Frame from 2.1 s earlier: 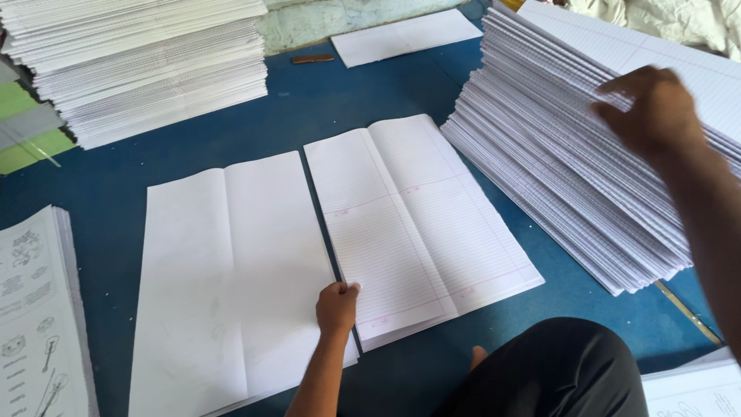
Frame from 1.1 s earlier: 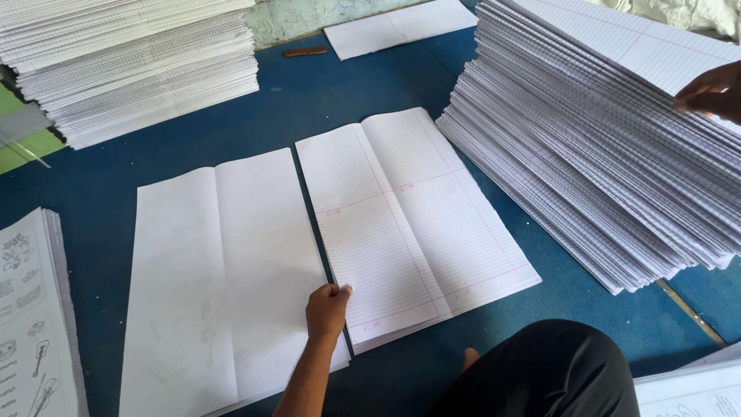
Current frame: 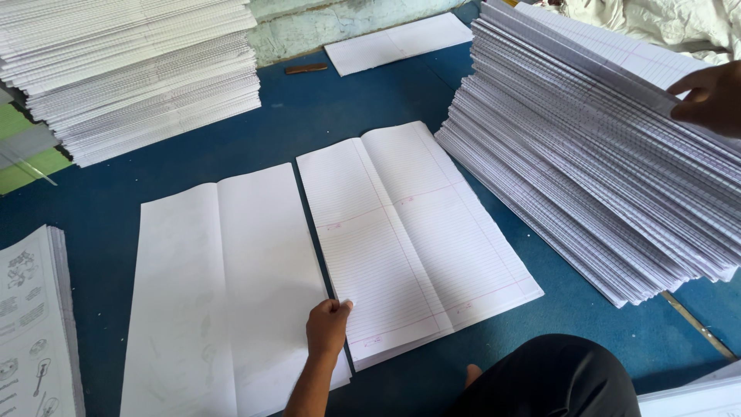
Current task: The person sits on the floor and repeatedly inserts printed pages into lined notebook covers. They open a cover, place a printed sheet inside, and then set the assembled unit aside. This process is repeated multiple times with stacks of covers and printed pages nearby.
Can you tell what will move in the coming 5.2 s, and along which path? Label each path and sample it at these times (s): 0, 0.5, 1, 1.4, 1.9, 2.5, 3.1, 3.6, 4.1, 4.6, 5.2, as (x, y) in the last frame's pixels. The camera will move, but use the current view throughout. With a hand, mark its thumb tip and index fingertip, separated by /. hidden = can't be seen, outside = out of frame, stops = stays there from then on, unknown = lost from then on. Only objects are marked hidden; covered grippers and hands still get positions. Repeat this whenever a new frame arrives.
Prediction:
folded bundle of lined pages: (631, 64) (636, 63) (638, 66) (587, 60) (452, 135) (448, 202) (446, 208) (447, 211) (448, 212) (462, 211) (479, 208)
lined double sheet with pink margins: (403, 234) (405, 235) (403, 236) (403, 235) (407, 233) (371, 250) (370, 249) (370, 249) (369, 250) (409, 213) (445, 217)
left hand: (350, 302)/(349, 318) (351, 302)/(351, 316) (350, 302)/(349, 316) (350, 301)/(350, 315) (354, 300)/(352, 314) (350, 306)/(351, 318) (348, 308)/(350, 317) (349, 308)/(351, 319) (353, 299)/(355, 311) (433, 248)/(440, 254) (472, 252)/(475, 266)
right hand: (656, 113)/(657, 92) (631, 111)/(652, 105) (649, 113)/(645, 111) (588, 80)/(592, 71) (479, 111)/(471, 89) (464, 192)/(472, 178) (466, 202)/(474, 193) (468, 204)/(477, 196) (469, 204)/(479, 196) (467, 208)/(474, 203) (457, 191)/(471, 201)

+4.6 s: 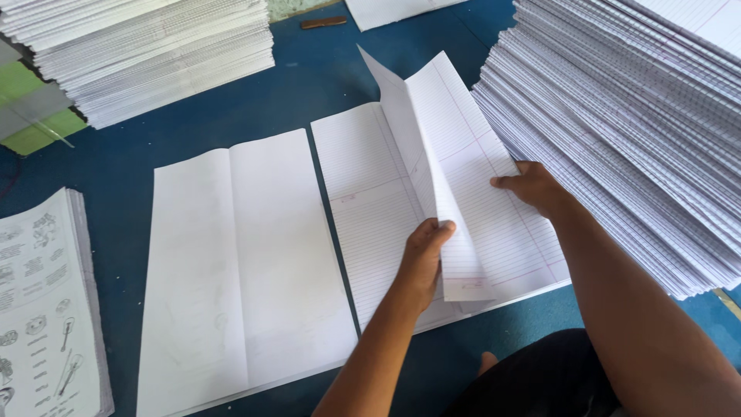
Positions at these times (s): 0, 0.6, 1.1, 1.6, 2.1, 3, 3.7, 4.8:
folded bundle of lined pages: (486, 185) (505, 186) hidden hidden hidden hidden hidden hidden
lined double sheet with pink margins: (428, 185) (467, 191) (462, 197) (447, 198) (446, 195) (425, 185) (342, 230) (342, 238)
left hand: (452, 225)/(460, 230) (494, 229)/(496, 243) (430, 246)/(418, 240) (424, 244)/(428, 246) (419, 244)/(422, 246) (364, 249)/(372, 251) (196, 312)/(192, 313) (187, 337)/(177, 344)
right hand: (491, 182)/(500, 176) (482, 163)/(496, 174) (486, 197)/(500, 185) (471, 198)/(481, 199) (468, 201)/(480, 207) (456, 196)/(463, 186) (370, 246)/(377, 239) (375, 258)/(381, 251)

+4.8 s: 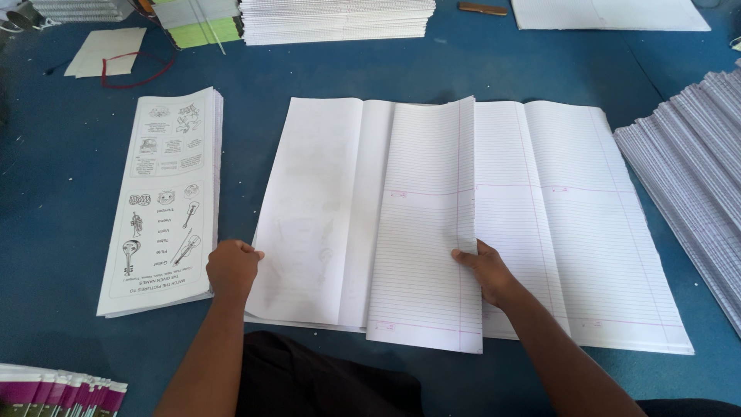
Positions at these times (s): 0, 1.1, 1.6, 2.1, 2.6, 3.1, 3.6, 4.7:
lined double sheet with pink margins: (426, 220) (408, 207) (428, 208) hidden hidden hidden hidden hidden
white sheet printed with instrument pictures: (347, 212) (330, 207) (380, 198) (403, 207) (400, 208) (402, 209) (401, 205) (408, 206)
left hand: (263, 253)/(253, 256) (311, 223)/(322, 223) (382, 221)/(387, 235) (352, 244)/(357, 246) (359, 243)/(364, 245) (359, 245)/(364, 247) (368, 239)/(376, 242) (370, 231)/(376, 232)
right hand: (453, 251)/(457, 247) (436, 231)/(439, 227) (433, 232)/(434, 226) (436, 234)/(435, 223) (436, 234)/(433, 226) (436, 229)/(435, 219) (440, 213)/(433, 216) (442, 227)/(443, 215)

